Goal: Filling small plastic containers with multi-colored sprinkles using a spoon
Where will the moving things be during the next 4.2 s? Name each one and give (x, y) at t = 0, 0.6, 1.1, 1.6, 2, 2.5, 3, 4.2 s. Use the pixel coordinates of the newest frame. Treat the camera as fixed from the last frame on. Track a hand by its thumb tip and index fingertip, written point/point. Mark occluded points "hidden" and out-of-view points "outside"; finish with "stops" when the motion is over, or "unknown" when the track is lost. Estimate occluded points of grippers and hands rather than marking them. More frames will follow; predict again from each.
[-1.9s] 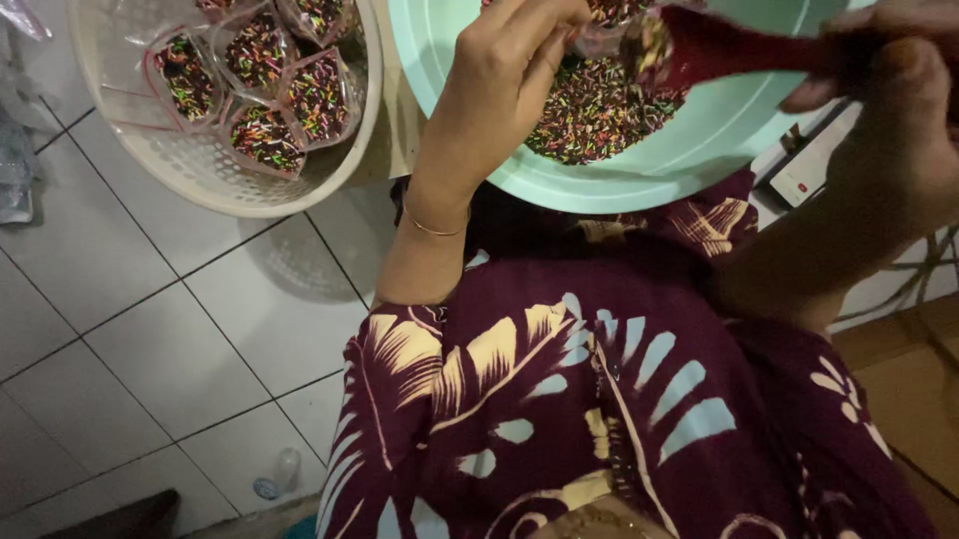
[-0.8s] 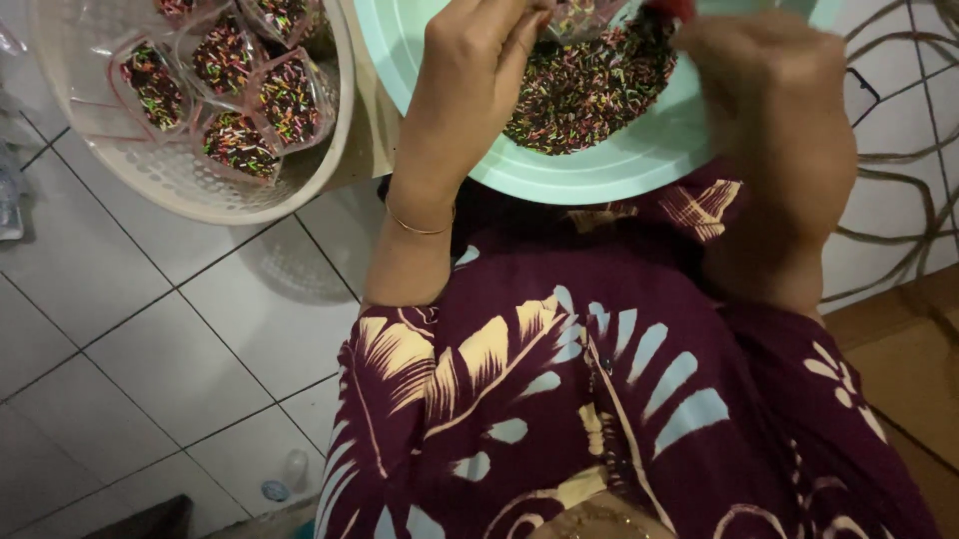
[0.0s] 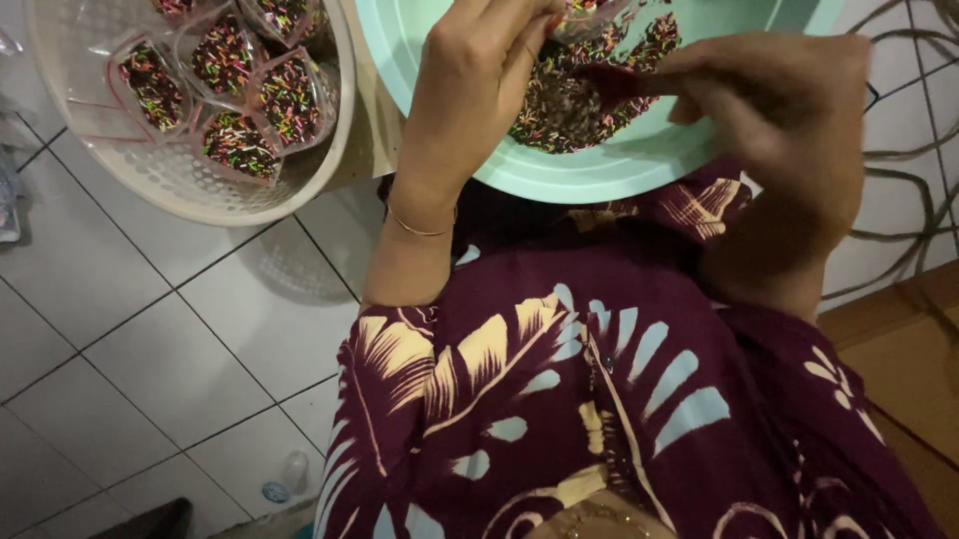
red plastic spoon: (652, 84) outside (637, 64) (650, 88) (750, 2) (730, 70) (607, 92) (626, 64)
small clear plastic bag of sprinkles: (590, 15) outside outside outside outside outside (610, 6) (600, 2)
right hand: (681, 87)/(646, 72) (783, 17)/outside (672, 89)/(652, 80) (693, 89)/(655, 66) outside (813, 97)/(776, 106) (627, 108)/(616, 79) (653, 83)/(643, 89)

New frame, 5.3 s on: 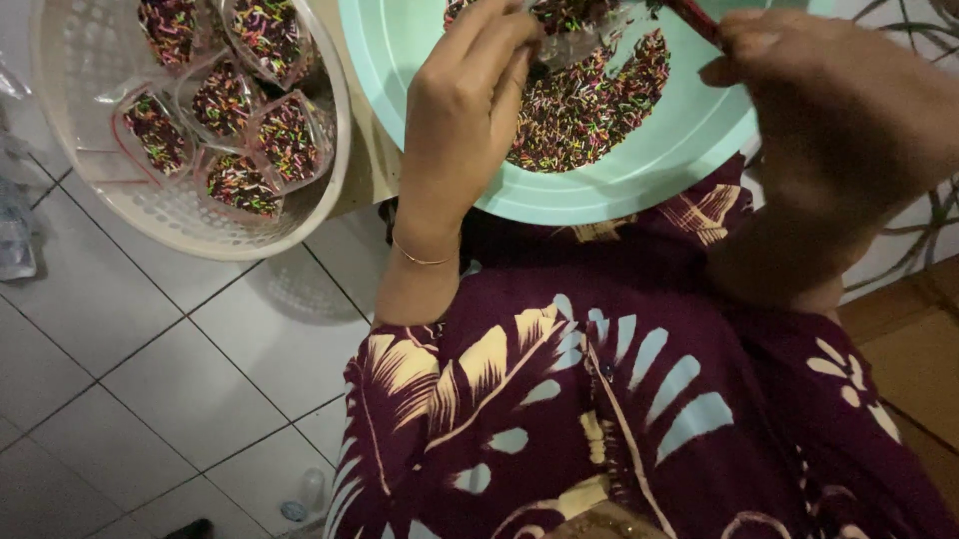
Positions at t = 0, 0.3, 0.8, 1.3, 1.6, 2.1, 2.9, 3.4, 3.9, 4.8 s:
red plastic spoon: (697, 19) (689, 98) (587, 103) (647, 120) (733, 97) (747, 35) (532, 88) (593, 88) (673, 72) (658, 63)
small clear plastic bag of sprinkles: (574, 24) (583, 34) (598, 26) (584, 36) (577, 30) (581, 23) (547, 9) (565, 1) stops
left hand: (525, 44)/(535, 39) (531, 39)/(550, 22) (547, 41)/(567, 37) (530, 53)/(552, 38) (535, 47)/(546, 35) (523, 47)/(540, 36) outside/(490, 20) (526, 58)/(537, 47) (521, 67)/(541, 44) (528, 51)/(536, 53)
right hand: (741, 38)/(744, 52) (744, 162)/(728, 152) (611, 122)/(597, 118) (672, 91)/(652, 86) (866, 79)/(842, 59) (803, 75)/(804, 93) (560, 119)/(540, 109) (621, 113)/(594, 90) (723, 39)/(699, 35) (698, 81)/(676, 62)

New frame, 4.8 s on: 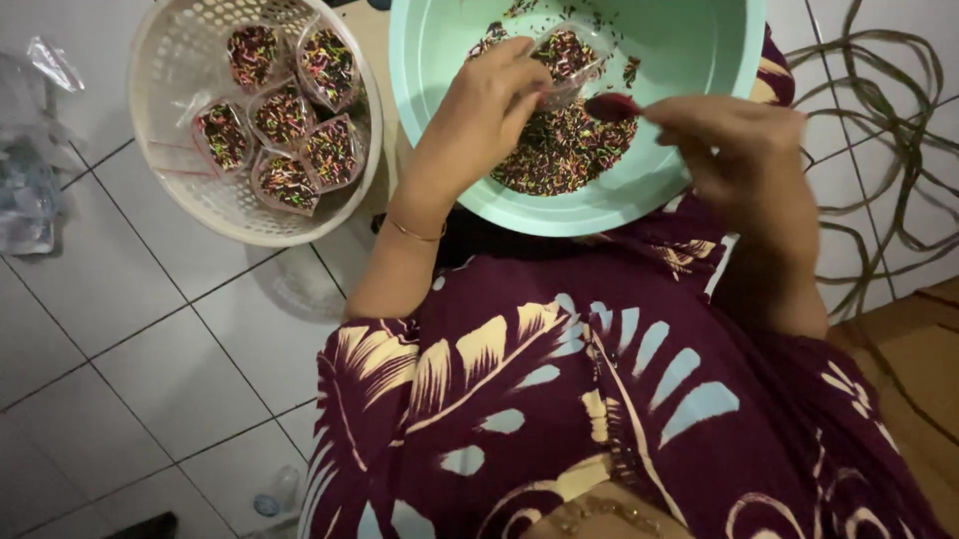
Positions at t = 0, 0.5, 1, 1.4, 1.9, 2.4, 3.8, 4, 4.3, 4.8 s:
red plastic spoon: (637, 111) (577, 139) (684, 69) (675, 78) (543, 126) (659, 103) (604, 123) (635, 105) (651, 25) (582, 112)
small clear plastic bag of sprinkles: (566, 61) (566, 44) (559, 49) (556, 54) (561, 57) (557, 53) (555, 41) (556, 42) (553, 45) (564, 52)
left hand: (539, 92)/(545, 94) (534, 89)/(549, 79) (527, 98)/(546, 80) (538, 98)/(528, 4) (559, 100)/(575, 25) (528, 86)/(548, 3) (540, 73)/(547, 6) (542, 72)/(550, 8) (562, 90)/(549, 15) (550, 95)/(552, 36)
right hand: (666, 127)/(650, 111) (588, 139)/(574, 123) (758, 44)/(736, 40) (722, 71)/(705, 83) (562, 150)/(544, 135) (727, 72)/(705, 74) (645, 111)/(622, 100) (695, 81)/(674, 76) (692, 27)/(687, 31) (605, 147)/(590, 141)

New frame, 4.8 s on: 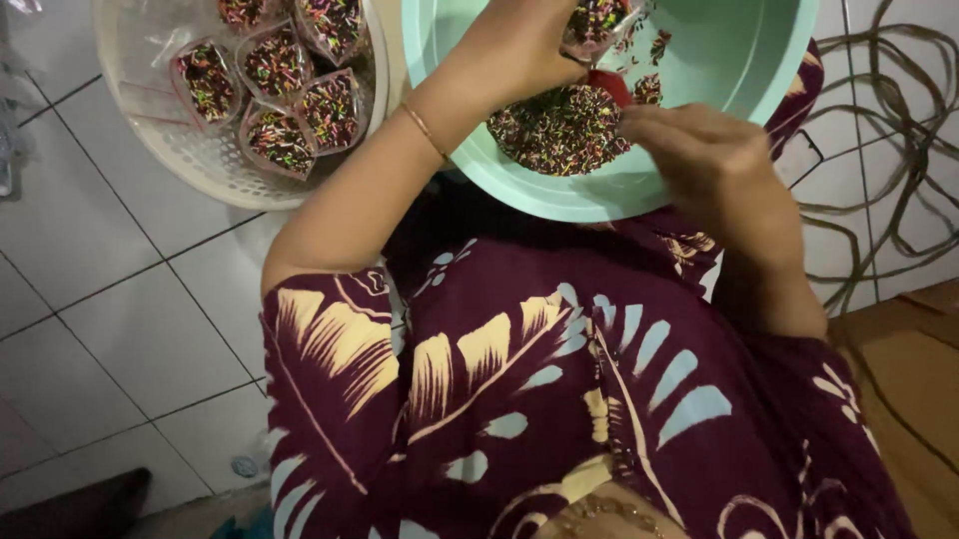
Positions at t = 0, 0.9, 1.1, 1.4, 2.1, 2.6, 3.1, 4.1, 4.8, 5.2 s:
red plastic spoon: (619, 96) (579, 116) (624, 120) (676, 95) (752, 36) hidden hidden (633, 116) (709, 36) (657, 118)
small clear plastic bag of sprinkles: (598, 24) (605, 20) (601, 25) (599, 23) (596, 31) (603, 34) (614, 48) (621, 47) (612, 56) (621, 46)
left hand: (576, 71)/(587, 5) (570, 49)/(564, 23) (565, 52)/outside (557, 45)/outside (548, 54)/outside (565, 47)/(560, 62) (564, 57)/(570, 72) (569, 59)/(587, 57) stops
right hand: (639, 137)/(624, 129) (606, 145)/(585, 120) (664, 124)/(634, 105) (735, 72)/(714, 67) (787, 62)/(777, 78) (661, 37)/(642, 50) (676, 61)/(651, 68) (664, 118)/(644, 104) (758, 61)/(738, 94) (681, 144)/(669, 143)

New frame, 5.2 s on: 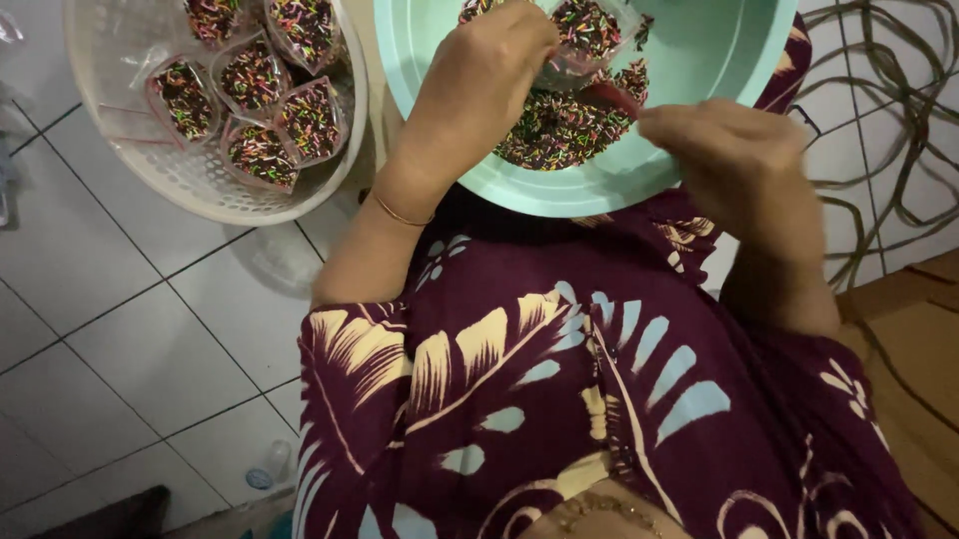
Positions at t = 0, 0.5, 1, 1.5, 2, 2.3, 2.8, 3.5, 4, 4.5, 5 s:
red plastic spoon: (629, 106) (604, 122) (692, 74) (707, 69) (561, 124) (629, 117) (694, 27) (694, 4) outside (605, 21) (577, 55)
small clear plastic bag of sprinkles: (587, 36) (586, 35) (575, 32) (577, 34) (589, 35) (590, 31) (582, 37) (586, 24) outside outside outside
left hand: (539, 47)/(551, 52) (547, 42)/(556, 39) (544, 46)/(558, 30) (545, 42)/(557, 34) (551, 42)/(558, 41) (553, 42)/(562, 35) (549, 48)/(563, 36) (550, 35)/(564, 18) outside outside outside
right hand: (655, 132)/(643, 131) (621, 125)/(609, 109) (799, 60)/(777, 47) (747, 95)/(758, 112) (585, 141)/(567, 124) (674, 95)/(655, 92) (761, 34)/(751, 35) (695, 43)/(678, 40) (658, 25)/(643, 9) outside (630, 39)/(603, 29)

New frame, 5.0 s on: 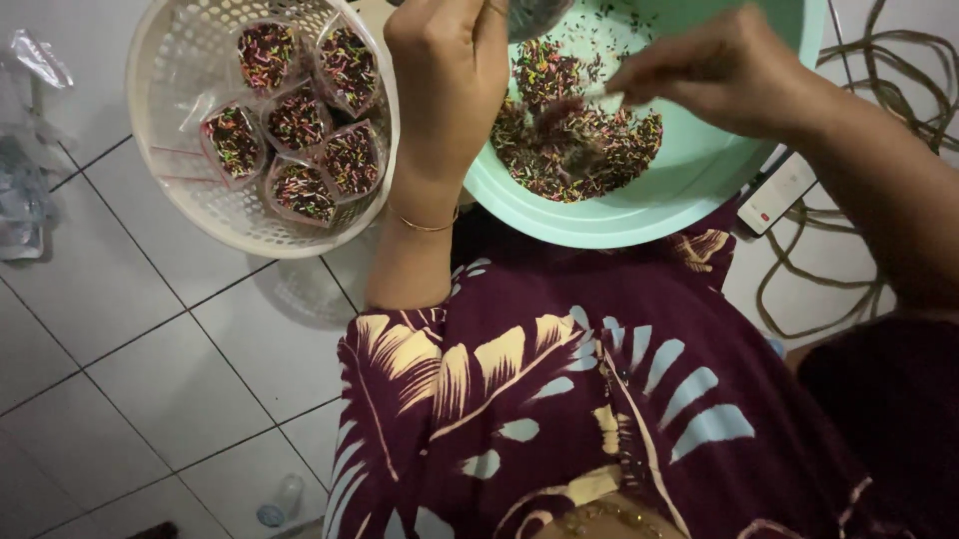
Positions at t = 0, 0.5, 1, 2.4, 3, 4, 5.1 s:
red plastic spoon: (587, 100) (595, 107) (659, 93) (707, 93) (652, 56) (592, 156) (719, 59)
small clear plastic bag of sprinkles: (536, 15) (553, 33) (607, 58) (583, 65) stops
left hand: outside/(470, 41) (516, 4)/(506, 46) (568, 64)/(587, 60) (545, 88)/(558, 86) (539, 93)/(557, 78) stops
right hand: (637, 86)/(611, 77) (634, 108)/(614, 89) (691, 104)/(680, 85) (795, 59)/(759, 48) (675, 92)/(676, 104) (612, 163)/(595, 144) (771, 93)/(763, 99)

